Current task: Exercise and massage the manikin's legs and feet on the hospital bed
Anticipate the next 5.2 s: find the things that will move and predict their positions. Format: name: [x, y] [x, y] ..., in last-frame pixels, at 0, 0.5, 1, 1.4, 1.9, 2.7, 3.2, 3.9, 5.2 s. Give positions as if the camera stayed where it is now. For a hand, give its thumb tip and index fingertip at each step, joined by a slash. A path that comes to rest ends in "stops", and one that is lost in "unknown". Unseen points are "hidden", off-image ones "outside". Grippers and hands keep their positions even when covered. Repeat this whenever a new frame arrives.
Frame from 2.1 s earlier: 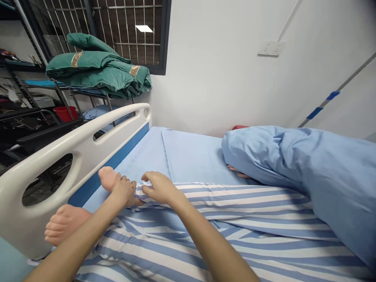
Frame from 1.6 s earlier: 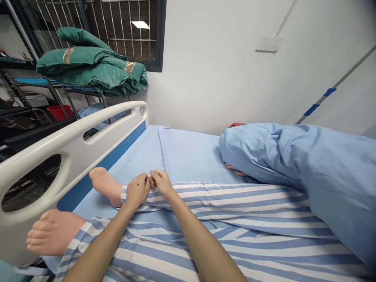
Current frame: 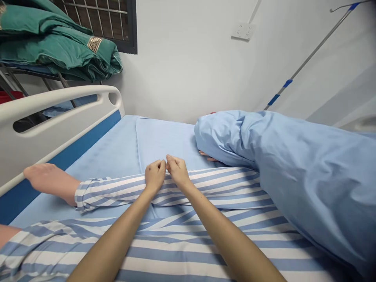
left hand: [163, 159]/[163, 170] [180, 163]/[180, 173] [203, 158]/[203, 169] [223, 150]/[225, 161] unknown
right hand: [166, 157]/[168, 169] [185, 159]/[189, 171] [209, 159]/[211, 171] [227, 154]/[226, 164] [245, 152]/[242, 162] [234, 156]/[229, 164] [165, 162]/[168, 172] [115, 160]/[115, 171] [204, 157]/[205, 169]

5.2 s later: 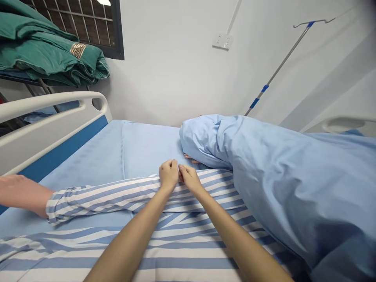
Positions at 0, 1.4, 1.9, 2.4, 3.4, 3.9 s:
left hand: [173, 163]/[176, 172] [148, 171]/[148, 180] [85, 184]/[87, 186] [81, 189]/[85, 187] [133, 165]/[135, 173] [164, 167]/[162, 175]
right hand: [180, 162]/[182, 174] [215, 162]/[212, 168] [202, 163]/[200, 168] [73, 176]/[76, 188] [138, 164]/[139, 175] [169, 162]/[169, 174]

